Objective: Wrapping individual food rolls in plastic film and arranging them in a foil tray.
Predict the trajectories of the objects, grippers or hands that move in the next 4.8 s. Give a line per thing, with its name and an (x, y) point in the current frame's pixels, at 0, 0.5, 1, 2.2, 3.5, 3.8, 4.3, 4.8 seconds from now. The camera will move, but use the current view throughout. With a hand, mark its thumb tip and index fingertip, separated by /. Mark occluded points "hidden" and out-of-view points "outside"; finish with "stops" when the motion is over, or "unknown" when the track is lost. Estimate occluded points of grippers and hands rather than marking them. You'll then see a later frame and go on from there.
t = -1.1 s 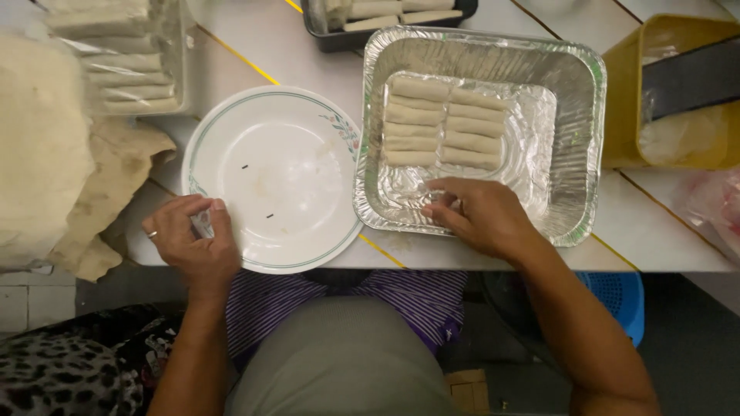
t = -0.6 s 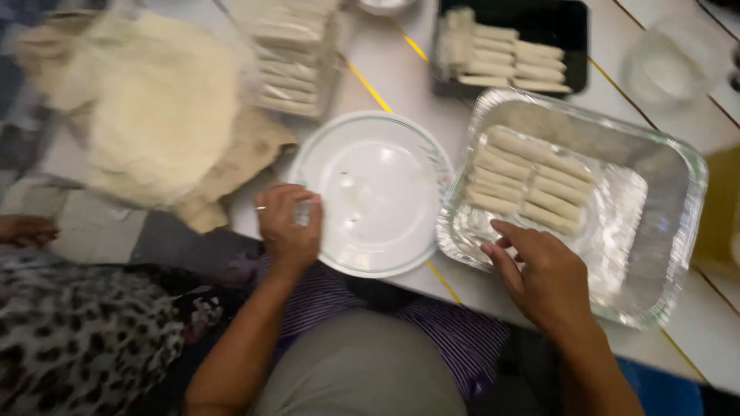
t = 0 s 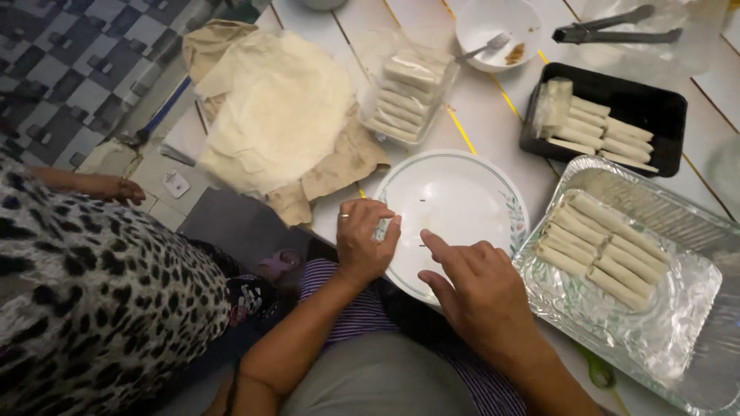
left hand: (397, 217)/(392, 217) (396, 218)/(391, 217) (395, 220)/(390, 217) (386, 228)/(381, 219) (387, 224)/(383, 224) stops
right hand: (422, 273)/(425, 236) (391, 224)/(416, 152) (371, 157)/(402, 31) (313, 234)/(327, 120) (361, 323)/(367, 257) (366, 341)/(370, 282) (369, 346)/(372, 292) (369, 349)/(370, 297)

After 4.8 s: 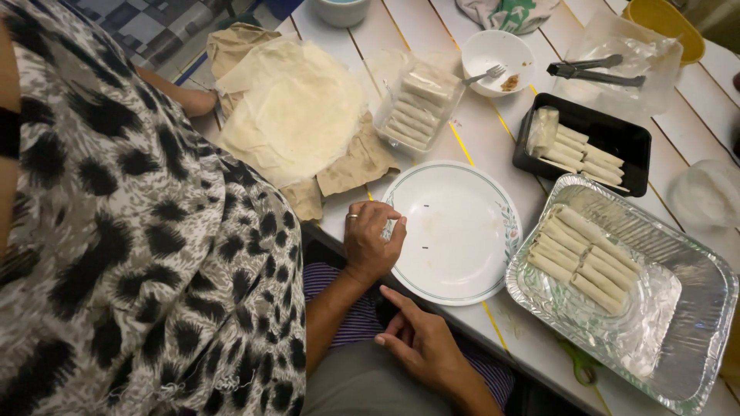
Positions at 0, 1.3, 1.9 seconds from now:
right hand: (378, 341)/(381, 290) (376, 344)/(378, 293) (519, 350)/(532, 304)

